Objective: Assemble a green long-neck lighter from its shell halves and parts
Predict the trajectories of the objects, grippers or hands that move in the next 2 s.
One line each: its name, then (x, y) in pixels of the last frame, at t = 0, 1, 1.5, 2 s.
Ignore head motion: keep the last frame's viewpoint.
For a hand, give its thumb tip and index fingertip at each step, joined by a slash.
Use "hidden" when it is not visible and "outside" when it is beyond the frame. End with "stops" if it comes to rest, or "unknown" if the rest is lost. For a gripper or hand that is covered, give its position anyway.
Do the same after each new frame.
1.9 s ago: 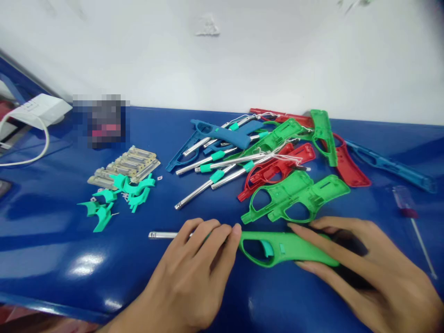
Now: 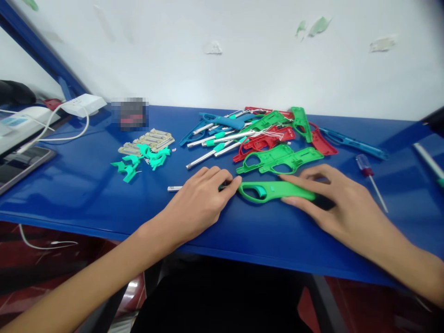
left hand: (227, 188)/(241, 181) (240, 194)/(236, 193) (242, 199)/(262, 177) (243, 192)/(250, 189)
right hand: (288, 197)/(282, 177) (290, 211)/(282, 196) (289, 206)/(284, 194) (289, 214)/(278, 199)

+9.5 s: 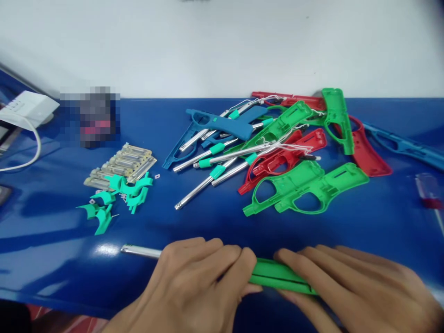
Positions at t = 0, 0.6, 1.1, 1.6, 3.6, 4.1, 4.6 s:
green long-neck lighter: (262, 273) (260, 275) (280, 273) (290, 283) (273, 265) (265, 260) (267, 251)
left hand: (252, 278)/(253, 268) (258, 278)/(242, 291) (277, 298)/(274, 250) (261, 298)/(272, 260) (224, 255)/(260, 245) (227, 244)/(248, 236) (211, 235)/(248, 228)
right hand: (301, 283)/(281, 261) (303, 315)/(266, 282) (277, 274)/(308, 301) (276, 243)/(310, 313) (307, 272)/(288, 250) unknown

